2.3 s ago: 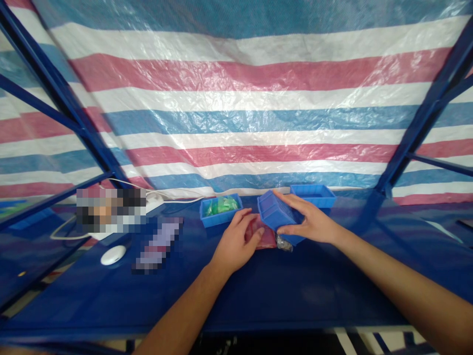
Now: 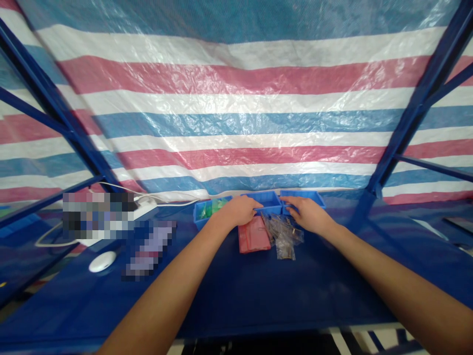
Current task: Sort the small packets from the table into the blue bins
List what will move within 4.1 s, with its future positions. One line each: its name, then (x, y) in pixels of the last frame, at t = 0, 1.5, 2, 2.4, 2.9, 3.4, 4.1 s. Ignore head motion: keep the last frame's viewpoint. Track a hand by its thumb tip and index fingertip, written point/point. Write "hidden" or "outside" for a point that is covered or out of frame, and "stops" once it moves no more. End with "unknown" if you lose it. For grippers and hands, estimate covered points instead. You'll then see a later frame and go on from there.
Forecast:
large bunch of green packets: (210, 209) hidden hidden (225, 202) (225, 203) (223, 203) (221, 228)

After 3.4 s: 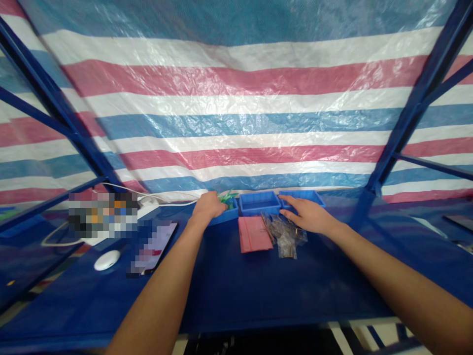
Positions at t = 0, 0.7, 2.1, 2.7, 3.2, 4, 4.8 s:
large bunch of green packets: (224, 202) (223, 226) (225, 251) stops
small bunch of green packets: hidden (234, 200) (239, 198) (228, 207) stops
left hand: (224, 207)/(218, 201) (224, 233)/(231, 224) (239, 203)/(246, 190) (235, 207)/(233, 208) (235, 208)/(227, 207) (227, 215)/(222, 209) (227, 214)/(232, 208)

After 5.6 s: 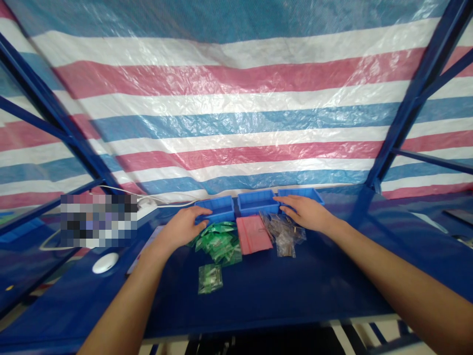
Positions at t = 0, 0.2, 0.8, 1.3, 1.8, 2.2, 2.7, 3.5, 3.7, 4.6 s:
left hand: (208, 220)/(213, 213) (214, 219)/(218, 215) (214, 221)/(222, 214) (213, 219)/(218, 210) (218, 211)/(222, 200) (245, 203)/(253, 199) (253, 230)/(259, 227) (254, 225)/(260, 224) (256, 228)/(261, 227) (250, 219)/(253, 211)
right hand: (284, 210)/(274, 198) (283, 210)/(274, 202) (284, 210)/(274, 203) (285, 209)/(275, 203) (272, 237)/(261, 216) (260, 254)/(251, 248) (264, 247)/(258, 250) (265, 236)/(260, 227) (267, 226)/(261, 225) (275, 222)/(265, 227)

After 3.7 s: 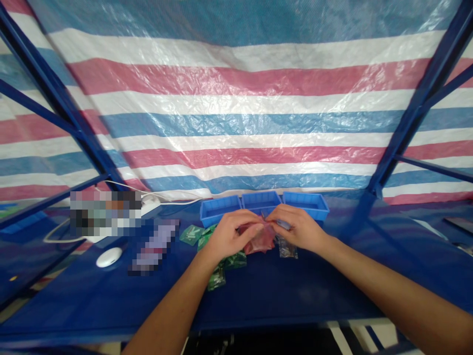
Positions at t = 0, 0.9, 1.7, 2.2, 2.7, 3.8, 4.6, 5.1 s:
pink packet: (259, 234) (262, 229) (261, 220) (260, 218) (263, 218) (261, 217) (264, 216) (273, 205)
left hand: (262, 227)/(267, 226) (256, 218)/(258, 210) (252, 214)/(252, 208) (256, 215)/(259, 213) (255, 215)/(258, 214) (259, 221)/(258, 223) (259, 219)/(261, 220) (258, 219)/(262, 212)
right hand: (273, 226)/(267, 225) (280, 222)/(271, 226) (274, 213)/(272, 205) (269, 222)/(268, 210) (270, 217)/(270, 209) (268, 221)/(266, 205) (268, 222)/(267, 211) (274, 209)/(277, 205)

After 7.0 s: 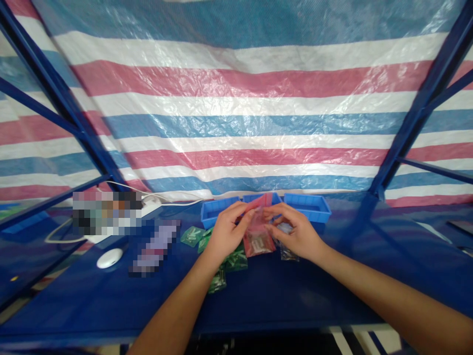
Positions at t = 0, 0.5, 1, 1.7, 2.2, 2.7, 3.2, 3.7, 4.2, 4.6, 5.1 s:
pink packet: (258, 210) (265, 212) (264, 219) (262, 211) (265, 202) (263, 220) (269, 213) (233, 195) (227, 203) (231, 203) (219, 209)
left hand: (254, 213)/(262, 209) (257, 215)/(259, 209) (253, 217)/(257, 214) (248, 213)/(255, 211) (257, 216)/(249, 211) (248, 215)/(254, 215) (251, 215)/(257, 213) (224, 197)/(220, 189) (217, 201)/(222, 198) (223, 203)/(228, 201) (233, 211)/(234, 212)
right hand: (269, 228)/(263, 212) (271, 221)/(268, 216) (275, 218)/(269, 214) (275, 215)/(267, 208) (273, 217)/(277, 213) (279, 216)/(270, 214) (284, 212)/(273, 210) (282, 213)/(271, 210) (283, 214)/(272, 214) (282, 215)/(271, 215) (281, 218)/(269, 216)

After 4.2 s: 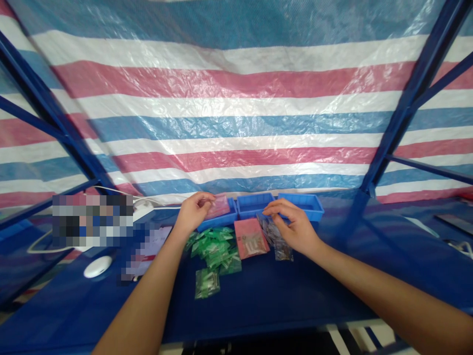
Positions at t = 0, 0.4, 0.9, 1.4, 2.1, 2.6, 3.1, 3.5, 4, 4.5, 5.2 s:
pink packet: (218, 206) (222, 207) (209, 213) stops
left hand: (210, 203)/(216, 200) (216, 206)/(222, 203) (227, 214)/(228, 214) (228, 215)/(230, 210) (230, 210)/(234, 210) (243, 218)/(249, 215) (249, 222)/(255, 221) stops
right hand: (275, 215)/(264, 216) (275, 217)/(263, 216) (274, 219)/(262, 217) (273, 219)/(262, 218) (269, 228)/(258, 223) (267, 222)/(270, 226) (267, 220)/(270, 226) (264, 233)/(270, 237) (265, 226)/(275, 228) (271, 215)/(274, 216) (267, 220)/(266, 220)

